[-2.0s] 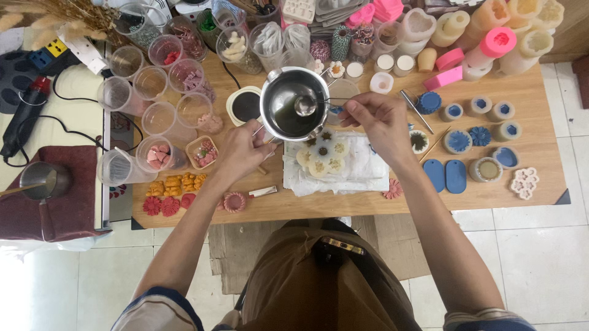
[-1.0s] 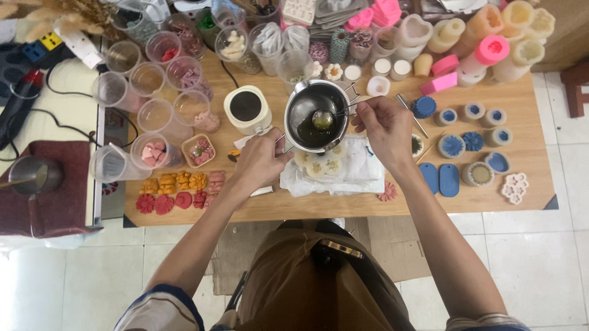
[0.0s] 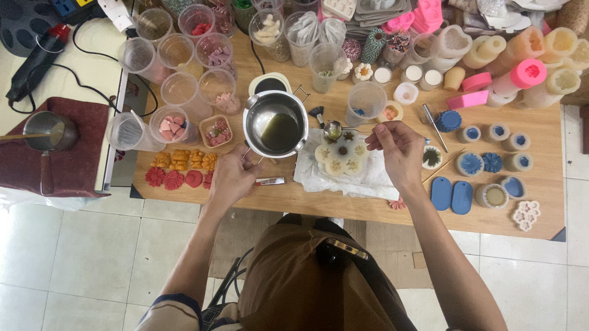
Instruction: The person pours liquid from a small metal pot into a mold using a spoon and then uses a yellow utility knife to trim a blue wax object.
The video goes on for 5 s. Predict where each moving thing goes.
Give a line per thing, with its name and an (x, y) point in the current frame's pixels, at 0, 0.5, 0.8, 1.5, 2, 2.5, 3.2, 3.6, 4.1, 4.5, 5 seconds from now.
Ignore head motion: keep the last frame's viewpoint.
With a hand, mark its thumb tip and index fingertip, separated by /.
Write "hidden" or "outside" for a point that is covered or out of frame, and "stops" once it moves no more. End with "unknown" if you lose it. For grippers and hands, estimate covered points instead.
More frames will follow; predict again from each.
small steel pouring pot: (275, 124) (276, 124) (278, 121) (305, 107) (297, 103) (285, 108) (291, 111) (299, 111) (309, 114) (313, 115) (318, 123)
long-handled metal spoon: (343, 130) (345, 129) (352, 121) (333, 102) (322, 115) (313, 117) (320, 119) (327, 121) (337, 124) (339, 127) (337, 133)
round multi-flower silicone mold: (342, 154) (342, 154) (342, 154) (342, 154) (342, 154) (340, 155) (340, 157) (344, 159) (346, 161) (351, 169) (351, 169)
left hand: (263, 164)/(253, 159) (263, 167)/(252, 162) (267, 164)/(253, 161) (283, 154)/(267, 152) (276, 154)/(259, 154) (268, 158)/(251, 160) (273, 160)/(259, 159) (279, 160)/(264, 158) (287, 161)/(271, 158) (289, 161)/(277, 153) (293, 164)/(279, 159)
right hand: (380, 127)/(372, 131) (383, 127)/(376, 134) (401, 119)/(391, 124) (370, 115)/(364, 116) (366, 101)/(355, 107) (358, 123)/(349, 127) (362, 127)/(353, 132) (369, 133)/(360, 138) (373, 139)/(364, 143) (375, 136)/(372, 141) (355, 131)/(365, 138)

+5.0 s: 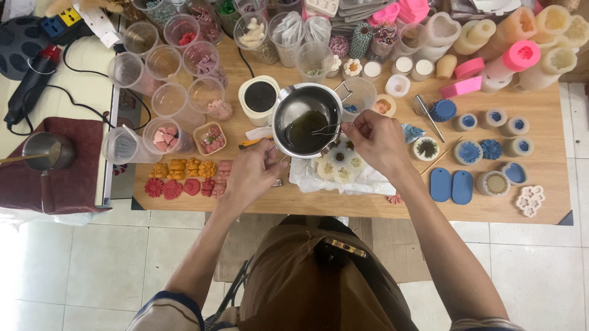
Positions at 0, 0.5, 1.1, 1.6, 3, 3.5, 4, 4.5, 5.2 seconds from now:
small steel pouring pot: (307, 120) (312, 123) (317, 132) (317, 135) stops
long-handled metal spoon: (327, 130) (326, 124) (333, 132) (333, 137) stops
left hand: (285, 164)/(271, 160) (288, 166)/(275, 161) (292, 171)/(280, 165) stops
right hand: (345, 127)/(356, 132) (352, 123)/(348, 125) (369, 132)/(365, 136) (368, 140)/(364, 144) stops

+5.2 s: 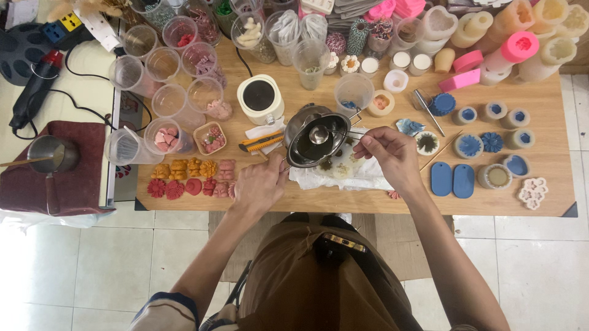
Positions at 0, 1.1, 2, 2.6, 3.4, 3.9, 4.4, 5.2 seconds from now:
small steel pouring pot: (317, 136) (312, 123) (333, 131) (343, 130) (338, 139) stops
long-handled metal spoon: (331, 135) (339, 127) (356, 135) (361, 135) (355, 139) stops
left hand: (284, 172)/(277, 167) (289, 166)/(273, 162) (306, 170)/(293, 164) (312, 166)/(300, 161) (301, 170)/(293, 165) stops
right hand: (365, 138)/(361, 141) (379, 131)/(373, 134) (399, 145)/(392, 147) (402, 144)/(394, 146) (395, 148)/(388, 150) stops

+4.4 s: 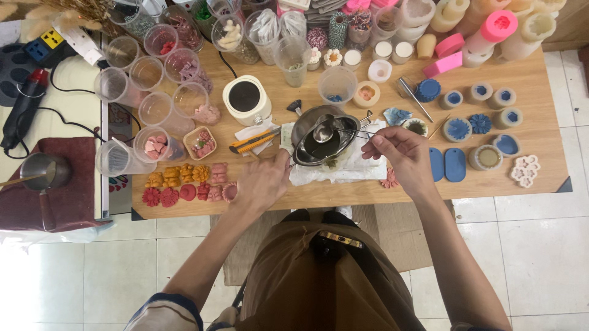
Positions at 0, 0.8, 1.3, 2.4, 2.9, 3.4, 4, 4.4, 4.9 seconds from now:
small steel pouring pot: (325, 134) (325, 135) (326, 135) (317, 128) (299, 108) (308, 119) (313, 127) (287, 120) (282, 118)
long-handled metal spoon: (337, 132) (337, 133) (337, 133) (337, 129) (331, 114) (330, 119) (334, 127) (345, 149) (348, 151)
left hand: (286, 170)/(281, 164) (286, 166)/(280, 163) (288, 168)/(281, 163) (289, 166)/(277, 161) (277, 154)/(260, 152) (282, 163)/(269, 159) (287, 168)/(273, 163) (269, 163)/(254, 160) (264, 162)/(249, 160)
right hand: (377, 139)/(371, 141) (376, 140)/(371, 141) (376, 139)/(371, 141) (377, 135)/(371, 136) (377, 120)/(371, 123) (360, 111)/(358, 116) (370, 114)/(367, 119) (384, 145)/(380, 148) (388, 152)/(383, 156)

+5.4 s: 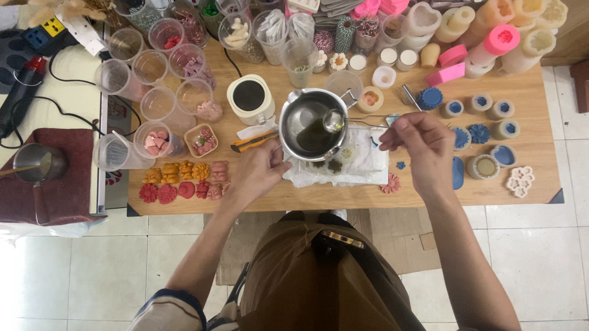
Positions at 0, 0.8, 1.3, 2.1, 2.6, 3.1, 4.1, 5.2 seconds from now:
small steel pouring pot: (313, 124) (293, 109) (296, 117) (301, 120) (302, 120) (301, 120) (302, 119) (285, 108)
long-handled metal spoon: (348, 121) (318, 112) (316, 116) (317, 118) (318, 117) (318, 119) (319, 120) (322, 107)
left hand: (290, 166)/(274, 163) (272, 150)/(260, 144) (271, 154)/(261, 150) (269, 155)/(263, 148) (270, 156)/(263, 151) (268, 156)/(263, 152) (267, 155)/(262, 154) (268, 153)/(256, 150)
right hand: (400, 122)/(394, 126) (352, 111)/(347, 117) (348, 115)/(343, 120) (348, 118)/(343, 122) (349, 119)/(344, 124) (350, 120)/(345, 124) (351, 120)/(345, 125) (371, 96)/(364, 104)

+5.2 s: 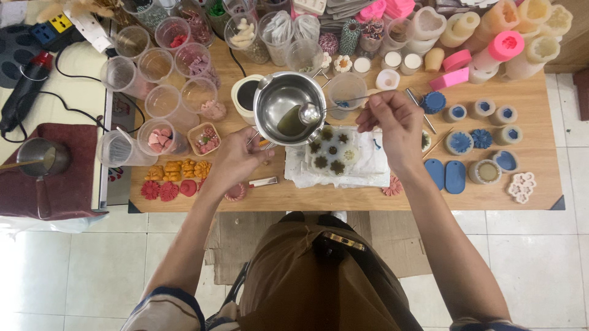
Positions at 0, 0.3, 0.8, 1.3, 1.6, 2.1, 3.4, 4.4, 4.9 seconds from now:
small steel pouring pot: (289, 109) (278, 114) (317, 118) (338, 122) (340, 125) (345, 129) stops
long-handled metal spoon: (326, 109) (353, 115) (384, 127) (380, 128) (370, 123) (368, 124) (368, 129) stops
left hand: (271, 153)/(259, 150) (264, 159)/(251, 158) (295, 162)/(281, 161) (307, 159)/(298, 151) (308, 160)/(300, 152) (307, 162)/(301, 154) (297, 168)/(300, 156) stops
right hand: (376, 98)/(368, 106) (405, 99)/(397, 109) (453, 121)/(443, 126) (437, 128)/(428, 133) (419, 131)/(410, 136) (413, 132)/(405, 136) (407, 137)/(401, 141) stops

